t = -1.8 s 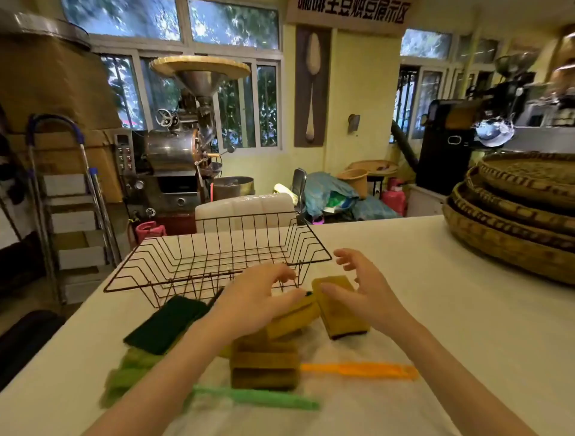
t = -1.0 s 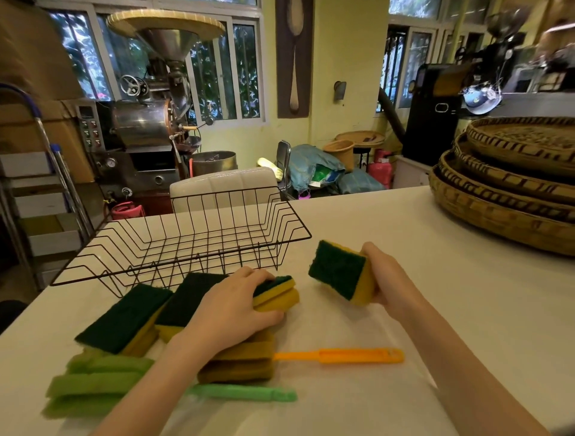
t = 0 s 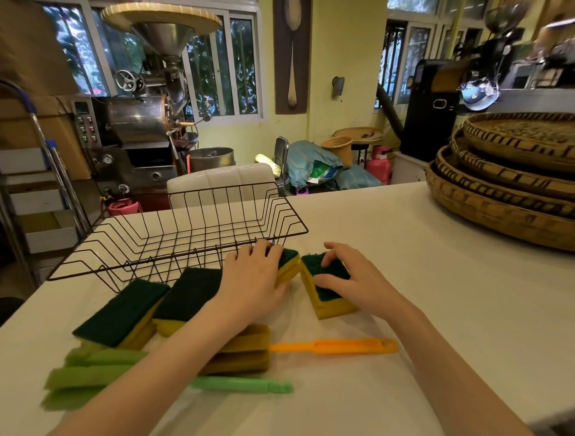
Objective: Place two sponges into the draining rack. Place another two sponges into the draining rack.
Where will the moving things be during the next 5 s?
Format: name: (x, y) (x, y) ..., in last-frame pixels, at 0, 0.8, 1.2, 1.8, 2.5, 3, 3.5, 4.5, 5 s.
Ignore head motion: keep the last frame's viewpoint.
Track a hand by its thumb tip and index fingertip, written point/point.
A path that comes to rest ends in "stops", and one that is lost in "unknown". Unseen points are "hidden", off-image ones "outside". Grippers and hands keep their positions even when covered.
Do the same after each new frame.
yellow sponge with green scouring top: (327, 285) (328, 286) (327, 287) (287, 180) (245, 202) (249, 222) (252, 225) stops
yellow sponge with green scouring top: (274, 268) (267, 288) (270, 291) (235, 178) (220, 219) (219, 224) (222, 225) (216, 226) (216, 226)
yellow sponge with green scouring top: (124, 316) (124, 316) (124, 316) (124, 316) (124, 316) (124, 316) (124, 316) (124, 316) (146, 316)
left hand: (295, 276)/(284, 238) (269, 311)/(301, 278) (273, 313)/(306, 269) (245, 200)/(254, 141) (226, 231)/(233, 205) (227, 234)/(233, 207) (232, 234)/(238, 210) (159, 262)/(170, 225) (150, 317)/(164, 292)
right hand: (312, 278)/(318, 264) (331, 303)/(312, 273) (329, 303)/(310, 273) (288, 196)/(280, 165) (244, 212)/(240, 188) (243, 231)/(240, 209) (249, 233)/(239, 213) (162, 274)/(163, 229) (164, 320)/(176, 286)

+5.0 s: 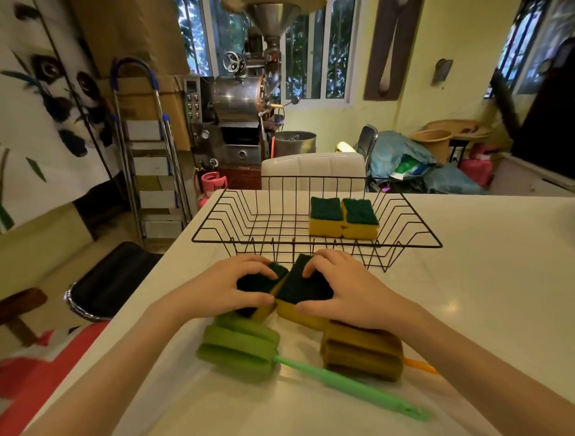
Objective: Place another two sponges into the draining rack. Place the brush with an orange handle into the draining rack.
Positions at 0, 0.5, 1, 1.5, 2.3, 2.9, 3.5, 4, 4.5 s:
yellow sponge with dark green scouring top: (304, 291) (304, 295) (310, 287) (314, 201) (294, 188) (293, 214) stops
yellow sponge with green scouring top: (260, 291) (259, 292) (247, 282) (247, 202) (269, 212) (260, 220) (262, 218) (260, 213) (260, 213)
left hand: (277, 297)/(286, 275) (238, 314)/(281, 275) (245, 307)/(277, 261) (240, 226)/(268, 172) (273, 221)/(284, 187) (267, 226)/(278, 196) (270, 226)/(280, 199) (281, 201)/(286, 175) (379, 263)/(388, 202)
right hand: (292, 305)/(297, 271) (297, 316)/(295, 278) (307, 305)/(300, 271) (312, 207)/(313, 178) (293, 192)/(293, 169) (286, 220)/(283, 198) (288, 223)/(281, 201) (301, 195)/(293, 171) (367, 241)/(362, 198)

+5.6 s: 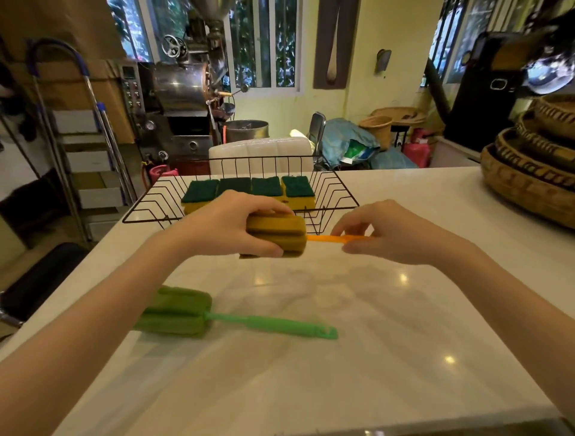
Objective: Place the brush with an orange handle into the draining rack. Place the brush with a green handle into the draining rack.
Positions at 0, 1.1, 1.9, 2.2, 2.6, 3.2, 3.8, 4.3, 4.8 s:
sponge brush with orange handle: (314, 237) (238, 221) (236, 221) (233, 217) stops
sponge brush with green handle: (226, 318) (226, 318) (226, 318) (226, 318) (226, 318) (230, 305) (255, 122) (255, 188) (261, 210)
left hand: (286, 250)/(299, 207) (210, 215)/(217, 200) (212, 219)/(219, 198) (214, 207)/(217, 185) (192, 198)/(203, 179) (183, 315)/(196, 274) (240, 184)/(245, 172) (221, 201)/(229, 199) (223, 212)/(231, 213)
right hand: (338, 246)/(325, 238) (260, 212)/(250, 211) (261, 221)/(250, 216) (256, 210)/(242, 201) (213, 231)/(203, 208) (231, 312)/(228, 311) (245, 137)/(240, 129) (273, 174)/(255, 143) (286, 214)/(282, 201)

